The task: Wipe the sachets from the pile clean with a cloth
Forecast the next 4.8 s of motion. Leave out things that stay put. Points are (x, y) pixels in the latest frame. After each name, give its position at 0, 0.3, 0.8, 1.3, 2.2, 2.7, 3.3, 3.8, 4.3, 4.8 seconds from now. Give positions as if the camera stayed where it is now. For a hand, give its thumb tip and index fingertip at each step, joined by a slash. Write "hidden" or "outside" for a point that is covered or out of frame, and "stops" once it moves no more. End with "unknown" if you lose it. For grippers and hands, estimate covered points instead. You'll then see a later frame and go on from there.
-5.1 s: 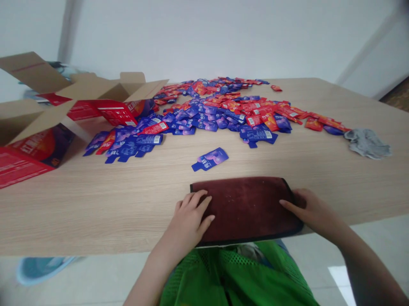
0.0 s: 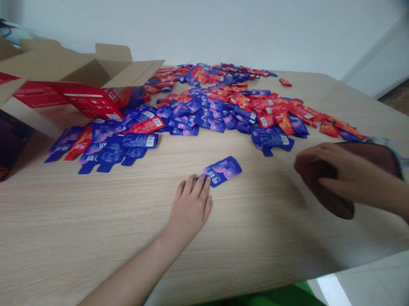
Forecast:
brown cloth with black trim: (339, 177) (285, 174) (302, 175) (236, 176) (257, 180) (250, 183) (242, 184) (233, 187) (248, 185) (270, 186)
blue-purple sachet: (222, 172) (222, 171) (223, 173) (213, 180) (226, 175) (224, 176) (220, 175) (211, 182) (221, 176) (229, 173)
left hand: (209, 197)/(211, 179) (209, 198)/(211, 180) (214, 204)/(212, 183) stops
right hand: (324, 176)/(302, 159) (281, 194)/(283, 166) (290, 165)/(298, 149) (218, 176)/(216, 168) (243, 166)/(237, 157) (235, 170)/(232, 166) (226, 173)/(222, 164) (216, 177)/(211, 171) (234, 175)/(225, 168) (252, 170)/(245, 165)

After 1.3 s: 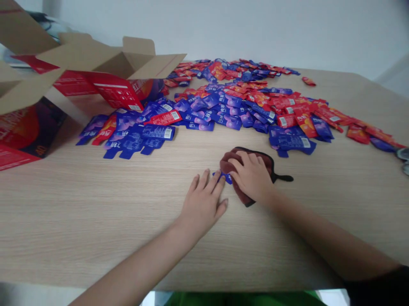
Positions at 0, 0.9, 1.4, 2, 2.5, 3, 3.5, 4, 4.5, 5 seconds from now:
brown cloth with black trim: (249, 174) (273, 180) (264, 183) (255, 183) (247, 185) (263, 184) (286, 188) (270, 188) (276, 189) (275, 191)
blue-purple sachet: (226, 176) (240, 172) (237, 172) (233, 171) (224, 177) (235, 173) (243, 171) (242, 177) stops
right hand: (231, 172)/(229, 164) (258, 164)/(252, 155) (250, 168)/(246, 164) (239, 170)/(235, 161) (230, 173)/(224, 166) (248, 172)/(240, 164) (267, 169)/(259, 164) (259, 173)/(253, 164) (262, 170)/(256, 164) (262, 173)/(254, 169)

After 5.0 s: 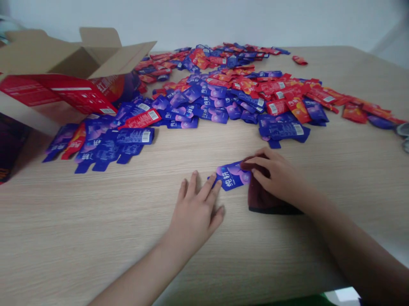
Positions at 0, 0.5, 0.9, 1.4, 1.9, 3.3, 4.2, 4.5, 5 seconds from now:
brown cloth with black trim: (267, 189) (272, 181) (275, 182) (275, 182) (262, 210) (276, 210) (253, 202) (264, 193) (259, 201)
blue-purple sachet: (233, 175) (240, 173) (231, 181) (221, 186) (215, 185) (204, 189) (219, 202) (219, 195) (222, 195)
left hand: (220, 206)/(221, 182) (225, 186)/(236, 177) (227, 179)/(225, 169) (222, 196)/(218, 172) (224, 199)/(214, 171) (203, 177)/(204, 167) (214, 190)/(215, 180) (218, 201)/(204, 182) (215, 198)/(212, 178)
right hand: (253, 169)/(244, 166) (261, 162)/(254, 152) (264, 161)/(257, 155) (265, 162)/(259, 151) (242, 187)/(233, 186) (259, 178)/(245, 174) (237, 176)/(227, 175) (257, 171)/(243, 161) (248, 178)/(234, 170)

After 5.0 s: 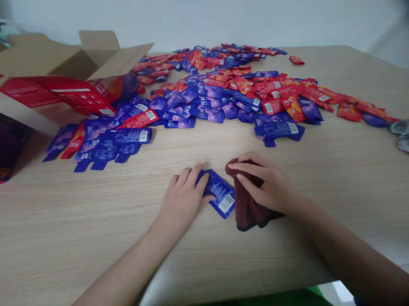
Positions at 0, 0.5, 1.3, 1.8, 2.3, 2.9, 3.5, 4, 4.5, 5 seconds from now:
brown cloth with black trim: (252, 197) (261, 194) (254, 198) (255, 189) (239, 186) (232, 190) (223, 187) (256, 178) (261, 183) (251, 185)
blue-purple sachet: (218, 192) (221, 183) (223, 182) (222, 174) (216, 185) hidden hidden (226, 177) (228, 177) (225, 178)
left hand: (211, 196)/(208, 176) (219, 204)/(206, 181) (210, 214)/(211, 192) (205, 212)/(210, 191) (205, 211)/(214, 191) (208, 209)/(214, 190) (208, 208)/(213, 194) (208, 207)/(216, 187) stops
right hand: (242, 175)/(229, 168) (246, 171)/(234, 166) (239, 175)/(226, 169) (244, 180)/(229, 164) (222, 188)/(210, 174) (218, 187)/(206, 175) (217, 173)/(206, 161) (244, 161)/(231, 153) (251, 172)/(242, 159) (242, 180)/(226, 171)

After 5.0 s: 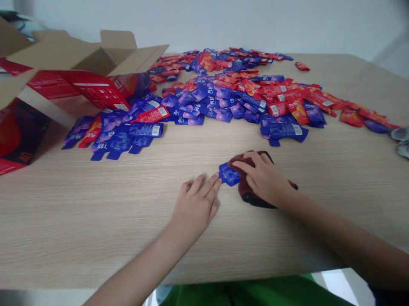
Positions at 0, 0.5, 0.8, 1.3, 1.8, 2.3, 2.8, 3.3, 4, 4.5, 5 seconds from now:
brown cloth with black trim: (256, 180) (253, 190) (283, 184) (263, 191) (228, 182) (171, 160) (211, 172) (266, 173) (271, 179) (269, 179) (245, 175)
blue-purple sachet: (231, 173) (233, 167) (238, 169) (232, 162) (111, 135) (106, 145) (110, 143) stops
blue-purple sachet: (189, 120) (189, 120) (189, 120) (189, 120) (189, 120) (189, 120) (189, 120) (210, 114) (236, 168) (232, 169) (225, 177)
left hand: (214, 199)/(222, 182) (213, 199)/(222, 181) (217, 194)/(222, 183) (229, 175)/(220, 161) (113, 146)/(98, 136) (128, 141)/(121, 128) (137, 130)/(134, 117) (220, 116)/(221, 110) (237, 185)/(234, 166) (218, 195)/(226, 174) (220, 196)/(226, 176)
right hand: (247, 176)/(232, 167) (245, 180)/(228, 175) (273, 167)/(257, 162) (252, 173)/(236, 165) (218, 169)/(205, 167) (158, 154)/(150, 153) (200, 157)/(186, 153) (254, 163)/(240, 156) (262, 164)/(246, 155) (260, 165)/(244, 156) (237, 169)/(221, 164)

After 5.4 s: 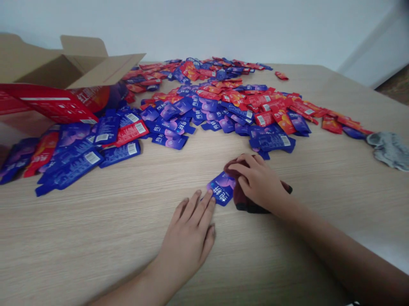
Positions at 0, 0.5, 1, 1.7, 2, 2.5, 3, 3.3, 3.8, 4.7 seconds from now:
brown cloth with black trim: (252, 187) (241, 197) (245, 203) (250, 201) (286, 200) (254, 202) (252, 203) (272, 200) (249, 208) (263, 213)
blue-purple sachet: (222, 188) (214, 198) (214, 206) (223, 205) (235, 199) (220, 202) (225, 200) (229, 197) (214, 205) (224, 199)
left hand: (211, 226)/(218, 201) (213, 227)/(220, 202) (210, 232)/(222, 208) (213, 228)/(220, 204) stops
right hand: (241, 176)/(228, 170) (225, 192)/(211, 181) (226, 198)/(212, 192) (232, 197)/(220, 195) (264, 182)/(255, 188) (226, 202)/(221, 186) (241, 194)/(226, 185) (251, 191)/(237, 183) (229, 197)/(217, 189) (248, 197)/(234, 188)

